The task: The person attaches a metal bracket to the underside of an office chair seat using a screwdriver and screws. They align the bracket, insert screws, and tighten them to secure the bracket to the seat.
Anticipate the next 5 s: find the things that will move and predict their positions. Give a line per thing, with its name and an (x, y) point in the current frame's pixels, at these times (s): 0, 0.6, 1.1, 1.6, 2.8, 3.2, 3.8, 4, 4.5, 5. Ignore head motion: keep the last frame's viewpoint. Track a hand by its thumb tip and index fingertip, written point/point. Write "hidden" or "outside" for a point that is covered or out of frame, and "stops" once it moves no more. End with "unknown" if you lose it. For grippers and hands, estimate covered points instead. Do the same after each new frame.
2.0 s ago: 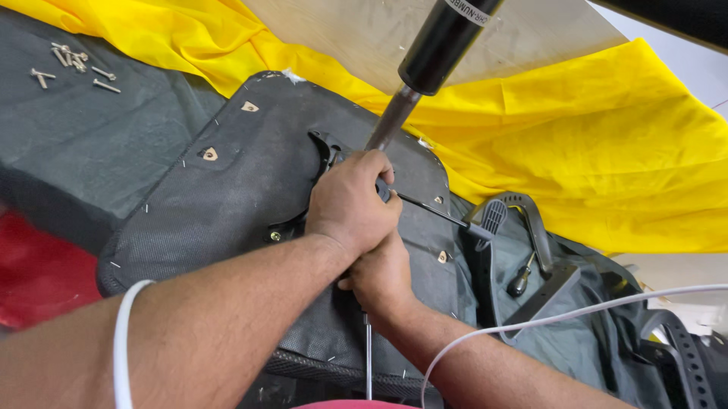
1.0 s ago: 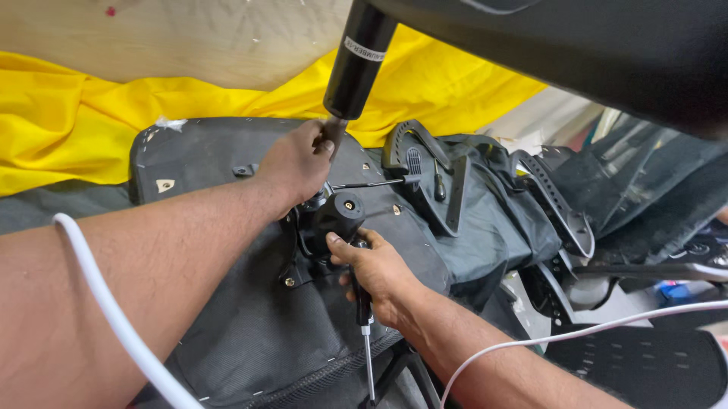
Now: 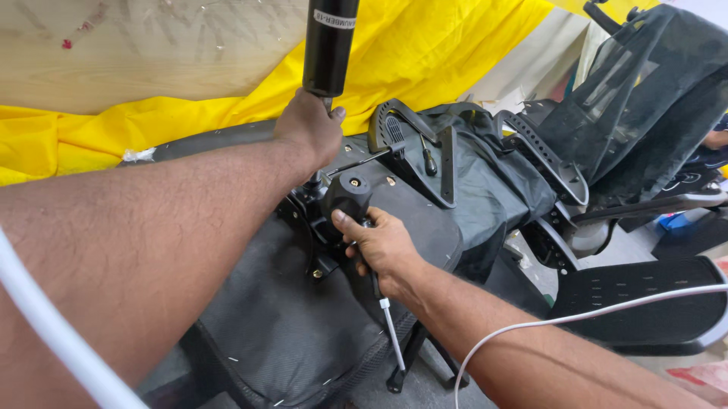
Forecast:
black office chair seat with bracket, gas lift and base: (309, 216) (314, 219) (341, 204) (327, 196) (309, 203) (304, 202) (296, 194) stops
large black-handled screwdriver: (380, 290) (410, 230) (416, 199) (403, 211) (278, 253) (275, 249) (347, 168) (364, 151) (356, 162) (344, 169)
silver screw: hidden hidden hidden hidden hidden hidden hidden (10, 341) (263, 217) (285, 225)
left hand: (339, 113)/(319, 102) (329, 89)/(296, 83) (321, 84)/(293, 90) (325, 90)/(296, 90) (5, 378)/outside (28, 343)/(18, 334) (16, 343)/outside (8, 343)/outside (264, 217)/(260, 207) (282, 232)/(290, 226)
right hand: (334, 216)/(341, 225) (357, 181)/(357, 195) (371, 156)/(360, 149) (353, 191)/(363, 175) (252, 275)/(279, 257) (243, 271)/(272, 255) (322, 165)/(330, 133) (354, 124)/(371, 98) (338, 166)/(344, 156) (327, 178)/(327, 174)

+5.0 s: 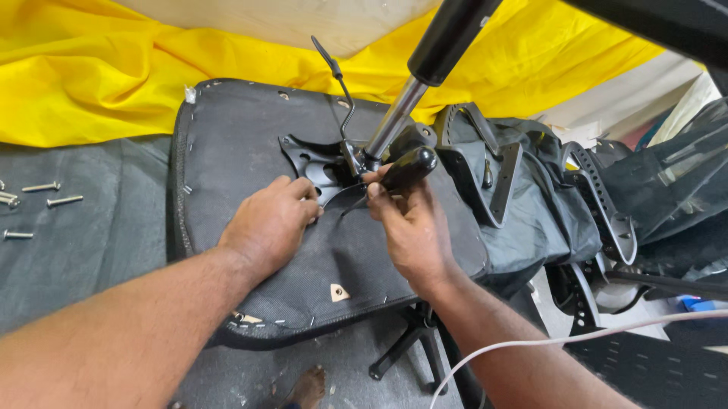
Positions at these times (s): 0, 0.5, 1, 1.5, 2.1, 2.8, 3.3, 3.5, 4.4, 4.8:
large black-handled screwdriver: (390, 182) (384, 160) (374, 167) (365, 161) (358, 162) (356, 155) (354, 154) (348, 154) stops
left hand: (307, 222)/(318, 217) (317, 229)/(314, 217) (321, 230)/(313, 218) (318, 227)/(312, 217) (321, 227)/(314, 222) (326, 226)/(316, 223) (325, 221)/(316, 222) (321, 220)/(315, 221) stops
right hand: (371, 186)/(371, 180) (372, 165)/(380, 141) (365, 172)/(372, 146) (350, 165)/(358, 150) (338, 176)/(347, 149) (324, 174)/(346, 159) (328, 177)/(342, 161) (341, 173)/(334, 142) (345, 168)/(340, 142) (335, 175)/(339, 132)

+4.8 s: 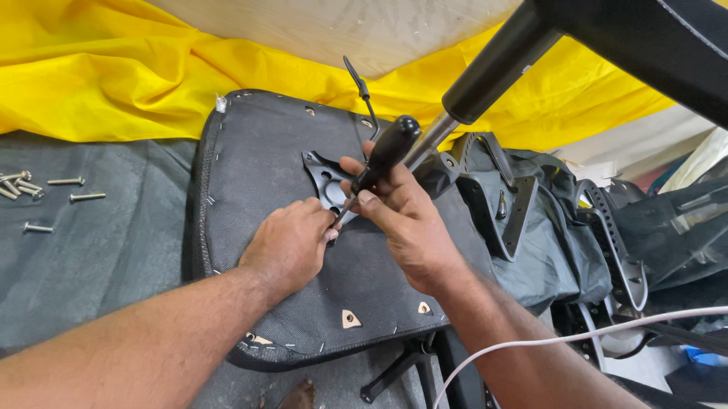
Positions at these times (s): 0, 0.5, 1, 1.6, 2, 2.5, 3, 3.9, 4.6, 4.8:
right hand: (359, 193)/(366, 150) (361, 181)/(361, 147) (367, 184)/(372, 151) (373, 179)/(369, 162) (364, 183)/(365, 150) (362, 183)/(364, 163) (356, 190)/(359, 168) (361, 179)/(360, 151) (351, 189)/(355, 179) (354, 190)/(358, 156)

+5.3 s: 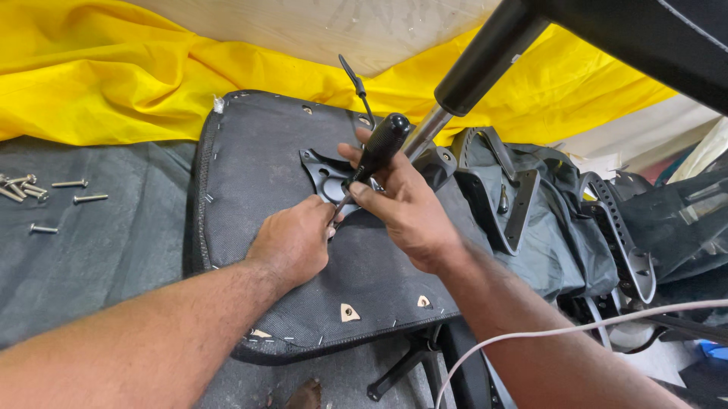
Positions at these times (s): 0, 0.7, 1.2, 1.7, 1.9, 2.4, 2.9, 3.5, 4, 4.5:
large black-handled screwdriver: (367, 167) (366, 167) (373, 164) (372, 164) (377, 162) (370, 173) (353, 171) (362, 172) (353, 173) (353, 162)
left hand: (329, 226)/(332, 221) (330, 229)/(332, 217) (332, 229)/(338, 217) (330, 232)/(336, 221) (332, 232)/(334, 225) (336, 231)/(330, 229) (326, 231)/(326, 230) (324, 232)/(323, 224) (320, 225)/(317, 213) (321, 228)/(322, 213)
right hand: (351, 184)/(361, 135) (356, 180)/(358, 153) (358, 174)/(365, 152) (357, 175)/(357, 153) (366, 171)/(366, 149) (351, 182)/(349, 164) (359, 178)/(350, 157) (347, 193)/(345, 160) (340, 193)/(326, 158) (337, 163)/(338, 139)

